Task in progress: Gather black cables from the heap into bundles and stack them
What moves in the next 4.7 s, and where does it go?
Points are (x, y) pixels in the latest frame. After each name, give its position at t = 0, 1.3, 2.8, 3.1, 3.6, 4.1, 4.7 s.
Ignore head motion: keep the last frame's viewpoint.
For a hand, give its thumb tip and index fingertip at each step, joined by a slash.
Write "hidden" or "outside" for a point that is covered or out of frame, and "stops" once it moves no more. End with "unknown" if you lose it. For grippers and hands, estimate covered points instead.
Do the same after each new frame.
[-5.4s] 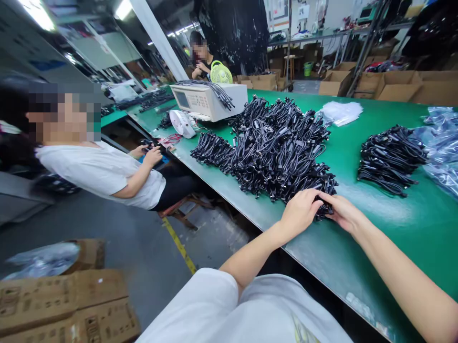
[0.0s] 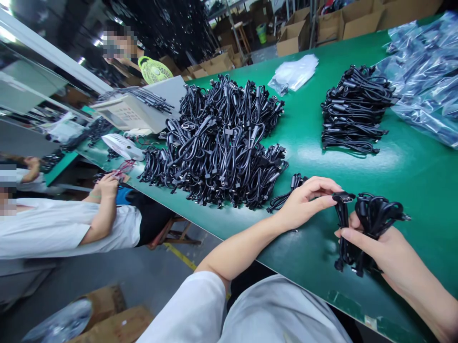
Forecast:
bundle of black cables: (365, 225) (424, 212) (423, 222) (425, 222) (419, 222) (374, 217) (358, 214)
left hand: (339, 202)/(341, 196) (361, 248)/(362, 230) (391, 272)/(372, 271) (386, 268)/(371, 270) (381, 259)/(370, 260) (373, 255)/(348, 219) (358, 227)/(336, 216)
right hand: (341, 233)/(351, 227) (386, 216)/(393, 210) (386, 215)/(392, 207) (386, 219)/(392, 209) (386, 211)/(381, 201) unknown

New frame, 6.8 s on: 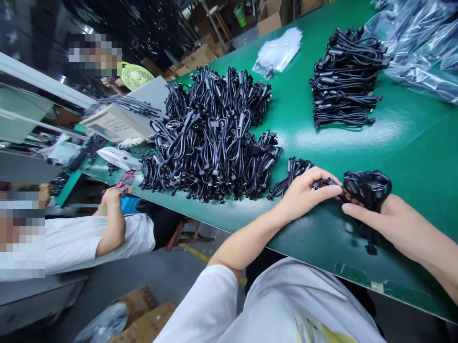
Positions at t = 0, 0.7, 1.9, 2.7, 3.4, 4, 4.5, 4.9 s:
bundle of black cables: (292, 175) (292, 175) (303, 180) (370, 198) (360, 213) (369, 214) (365, 217) (354, 224)
left hand: (344, 189)/(340, 187) (340, 186)/(344, 182) (313, 171)/(311, 158) (330, 178)/(325, 159) (332, 194)/(334, 182) (338, 191)/(325, 193) (341, 198)/(344, 184) (345, 219)/(344, 214)

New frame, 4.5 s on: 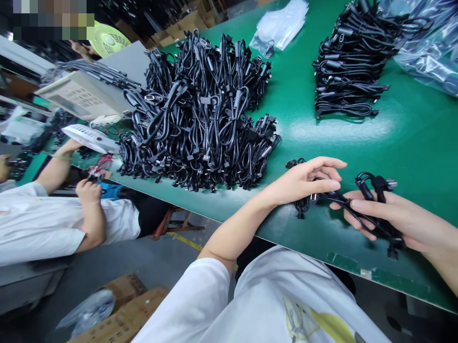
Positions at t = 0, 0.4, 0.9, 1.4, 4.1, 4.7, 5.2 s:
bundle of black cables: (369, 210) (355, 217) (356, 214) (355, 215) (376, 189) (411, 177) (435, 172)
left hand: (348, 190)/(348, 175) (350, 211)/(346, 206) (350, 203)/(345, 196) (347, 202)/(348, 195) (344, 179)/(341, 174) (363, 200)/(357, 209) (364, 206)/(356, 205)
right hand: (349, 204)/(339, 212) (338, 231)/(323, 217) (340, 222)/(333, 221) (340, 226)/(331, 222) unknown

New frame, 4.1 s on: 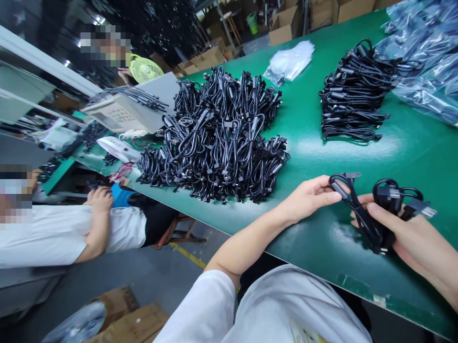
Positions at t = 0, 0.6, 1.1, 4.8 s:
bundle of black cables: (378, 210) (411, 200) (429, 197) (427, 213)
left hand: (349, 199)/(346, 194) (368, 219)/(363, 228) (369, 225)/(362, 224) (381, 263)/(380, 272)

